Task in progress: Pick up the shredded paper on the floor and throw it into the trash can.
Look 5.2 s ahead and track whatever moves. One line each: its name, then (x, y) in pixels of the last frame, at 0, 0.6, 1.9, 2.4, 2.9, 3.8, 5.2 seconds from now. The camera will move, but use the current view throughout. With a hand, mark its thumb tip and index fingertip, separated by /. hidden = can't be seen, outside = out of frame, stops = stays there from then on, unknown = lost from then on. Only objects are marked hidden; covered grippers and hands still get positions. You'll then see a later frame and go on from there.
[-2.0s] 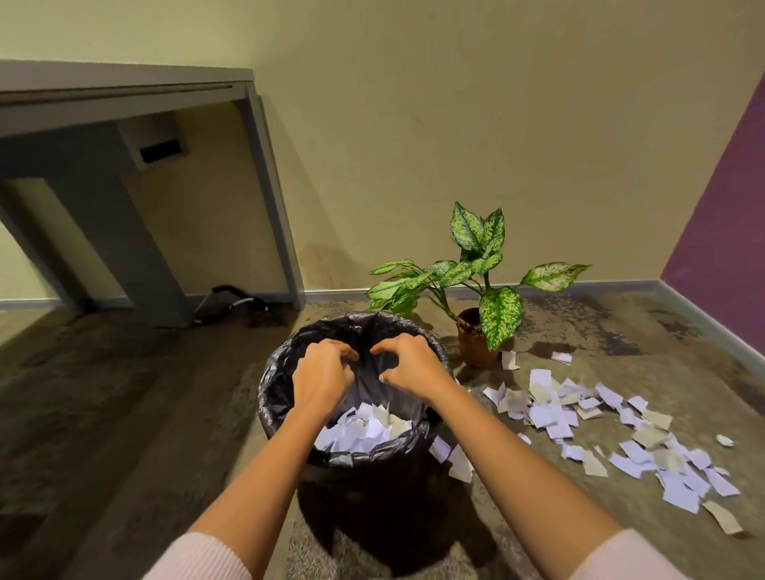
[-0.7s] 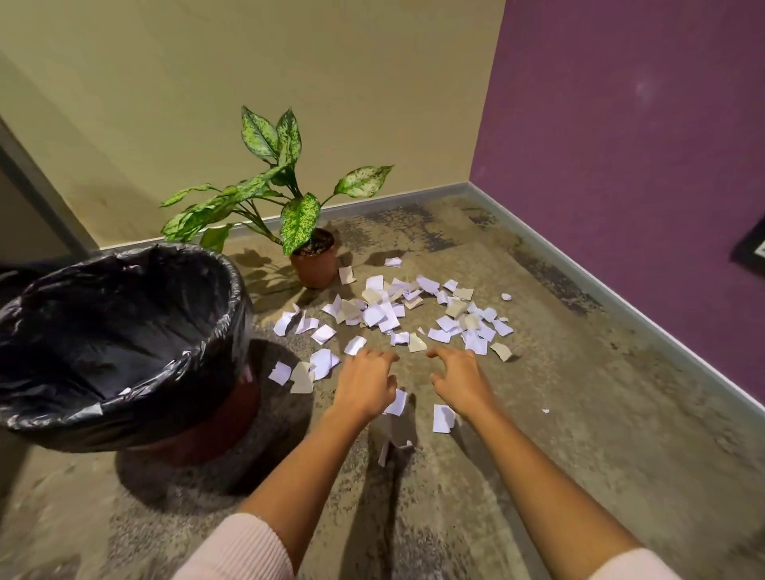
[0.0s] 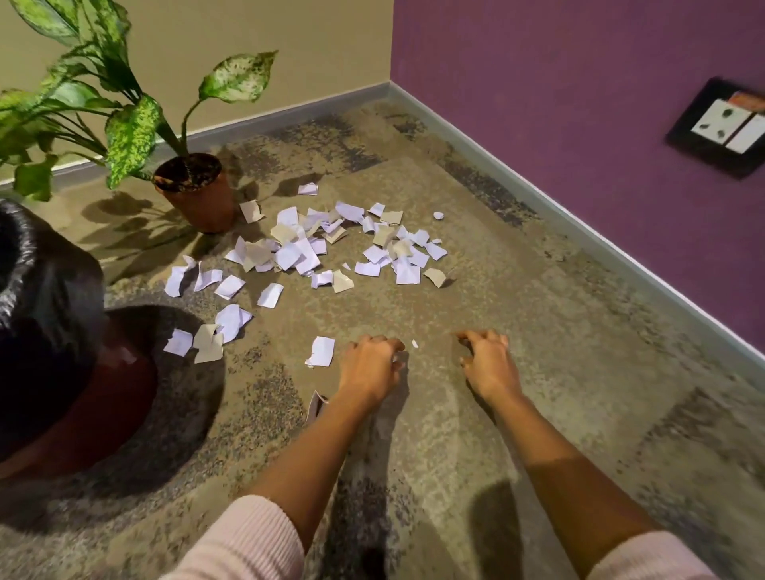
small bunch of paper scraps: (320, 353) (320, 353) (350, 356) (347, 356) (326, 377) (345, 409) (321, 396)
left hand: (400, 358)/(402, 344) (421, 341)/(417, 337) (315, 372)/(318, 339) (312, 346)/(313, 343) (288, 380)/(279, 389) (324, 426)/(338, 400) (296, 412)/(297, 402)
right hand: (467, 359)/(460, 336) (491, 335)/(487, 330) (372, 370)/(378, 345) (375, 363)/(370, 360) (356, 382)/(360, 383) (345, 379)/(355, 381) (331, 392)/(345, 384)

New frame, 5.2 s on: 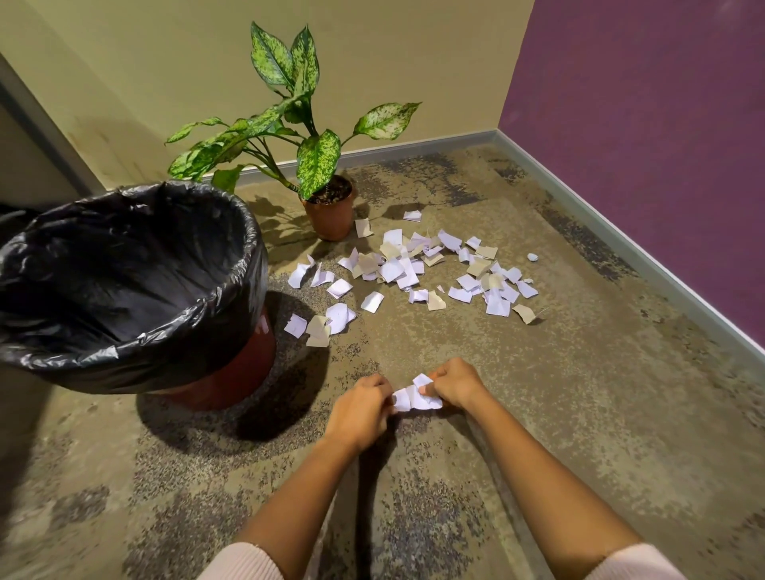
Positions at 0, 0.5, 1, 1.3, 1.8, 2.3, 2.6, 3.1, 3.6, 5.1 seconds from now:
small bunch of paper scraps: (415, 396) (358, 263) (196, 194) (170, 233) hidden hidden hidden hidden hidden hidden
bunch of torn paper scraps: (329, 310) (329, 310) (329, 310) (329, 310) (329, 310) (329, 310) (329, 310) (329, 310) (330, 314) (345, 316)
left hand: (391, 405)/(392, 397) (336, 261)/(327, 265) (142, 198)/(136, 214) (119, 259)/(116, 261) (114, 259)/(111, 259) (201, 209)/(214, 199) (333, 248)/(341, 248) (339, 360)/(327, 340) (346, 349)/(301, 309) (336, 331)/(337, 307)
right hand: (422, 395)/(440, 390) (364, 263)/(367, 269) (211, 192)/(222, 197) (172, 229)/(184, 217) (182, 205)/(185, 207) (282, 212)/(277, 214) (360, 258)/(352, 258) (388, 337)/(384, 339) (352, 331)/(358, 312) (356, 327)/(338, 310)

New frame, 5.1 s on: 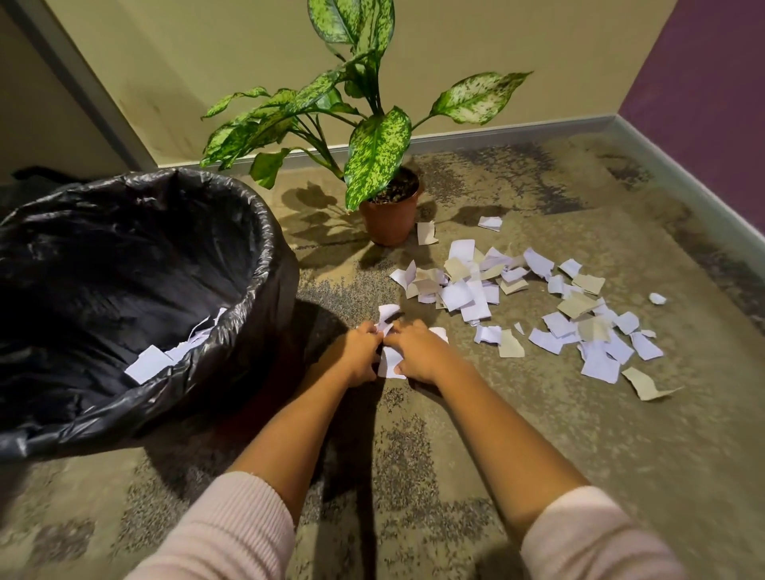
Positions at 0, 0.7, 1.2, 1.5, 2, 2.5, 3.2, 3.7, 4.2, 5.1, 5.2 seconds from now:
bunch of torn paper scraps: (390, 347) (410, 369) (398, 382) (391, 390) (399, 410) (411, 435) (411, 300) (217, 180) (142, 237) hidden hidden
left hand: (376, 367)/(381, 334) (397, 409)/(394, 319) (397, 408)/(384, 343) (382, 434)/(379, 367) (362, 408)/(372, 418) (362, 436)/(370, 444) (388, 308)/(390, 296) (149, 169)/(158, 173) (90, 246)/(108, 250) (228, 201)/(235, 170) (299, 216)/(307, 183)
right hand: (401, 366)/(382, 340) (432, 413)/(435, 324) (426, 409)/(399, 360) (429, 405)/(389, 358) (429, 410)/(401, 395) (445, 441)/(433, 429) (402, 280)/(419, 308) (211, 173)/(233, 173) (94, 266)/(158, 226) (264, 212)/(269, 197) (330, 224)/(324, 211)

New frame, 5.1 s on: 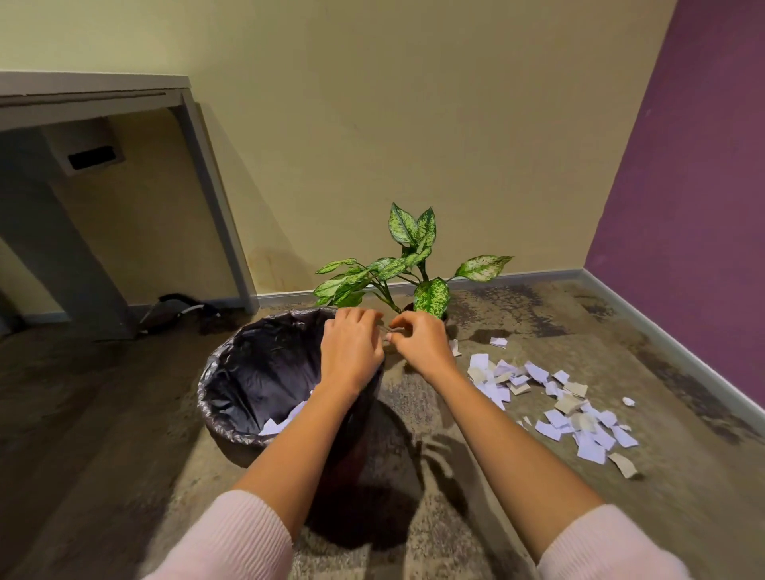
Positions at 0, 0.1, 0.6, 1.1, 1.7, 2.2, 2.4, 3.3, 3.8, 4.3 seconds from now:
handful of white and beige paper scraps: (585, 425) (585, 425) (585, 425) (585, 425) (579, 428) (578, 435) (569, 429) (560, 425) (558, 438) (563, 438)
left hand: (377, 330)/(377, 316) (409, 338)/(410, 322) (505, 440)/(505, 412) (527, 467)/(516, 426) (534, 478)/(517, 422) (544, 453)/(528, 395) (558, 461)/(540, 394) (556, 457)/(550, 385) (554, 453)/(549, 419) (558, 471)/(561, 399)
right hand: (389, 335)/(389, 328) (419, 341)/(414, 335) (527, 430)/(527, 418) (597, 476)/(619, 452) (582, 471)/(590, 427) (587, 459)/(625, 418) (577, 450)/(599, 408) (553, 405)/(560, 396) (565, 459)/(564, 414) (577, 471)/(566, 406)

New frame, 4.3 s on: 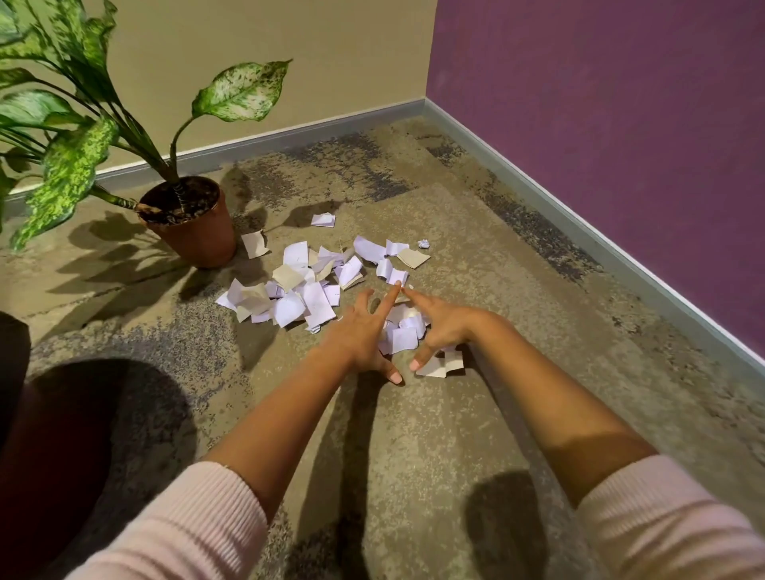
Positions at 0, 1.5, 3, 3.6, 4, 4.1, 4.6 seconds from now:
handful of white and beige paper scraps: (404, 331) (403, 339) outside outside hidden hidden hidden
left hand: (396, 381)/(395, 283) (364, 343)/(370, 338) outside outside outside outside (250, 379)/(260, 345)
right hand: (418, 374)/(404, 289) (431, 344)/(429, 338) outside outside outside (46, 277)/(34, 248) (364, 362)/(370, 328)

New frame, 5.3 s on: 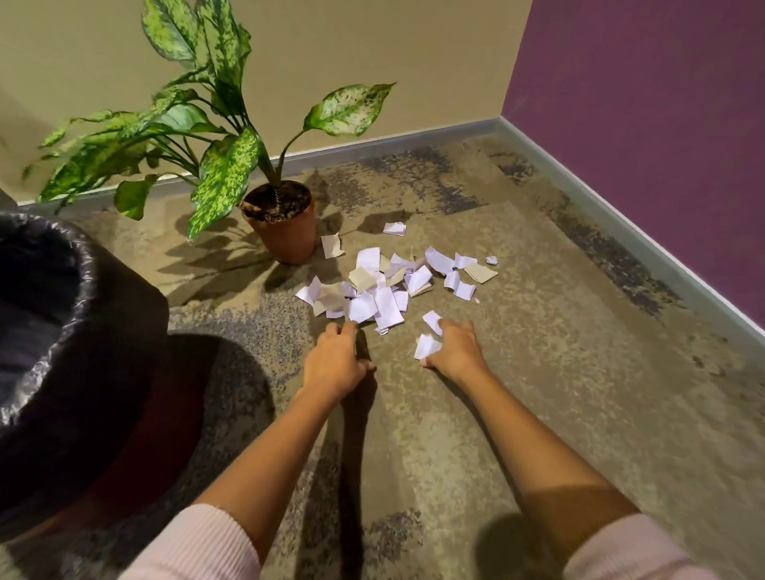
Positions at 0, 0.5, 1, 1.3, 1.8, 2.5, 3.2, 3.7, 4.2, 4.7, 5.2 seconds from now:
pile of white and beige paper scraps: (377, 291) (380, 292) (386, 288) (389, 287) (388, 301) (394, 334) (383, 313) (276, 208) outside outside outside
left hand: (373, 364)/(353, 325) (375, 349)/(337, 293) (377, 341)/(339, 258) (374, 340)/(358, 264) (377, 334)/(382, 287) (369, 336)/(376, 331) (333, 318)/(327, 321) (207, 204)/(217, 187) outside outside outside
right hand: (422, 361)/(436, 325) (428, 315)/(437, 289) (440, 294)/(470, 256) (415, 283)/(440, 249) (387, 330)/(383, 283) (429, 346)/(413, 342) (433, 323)/(431, 322) (336, 227)/(324, 220) (12, 211)/outside outside outside

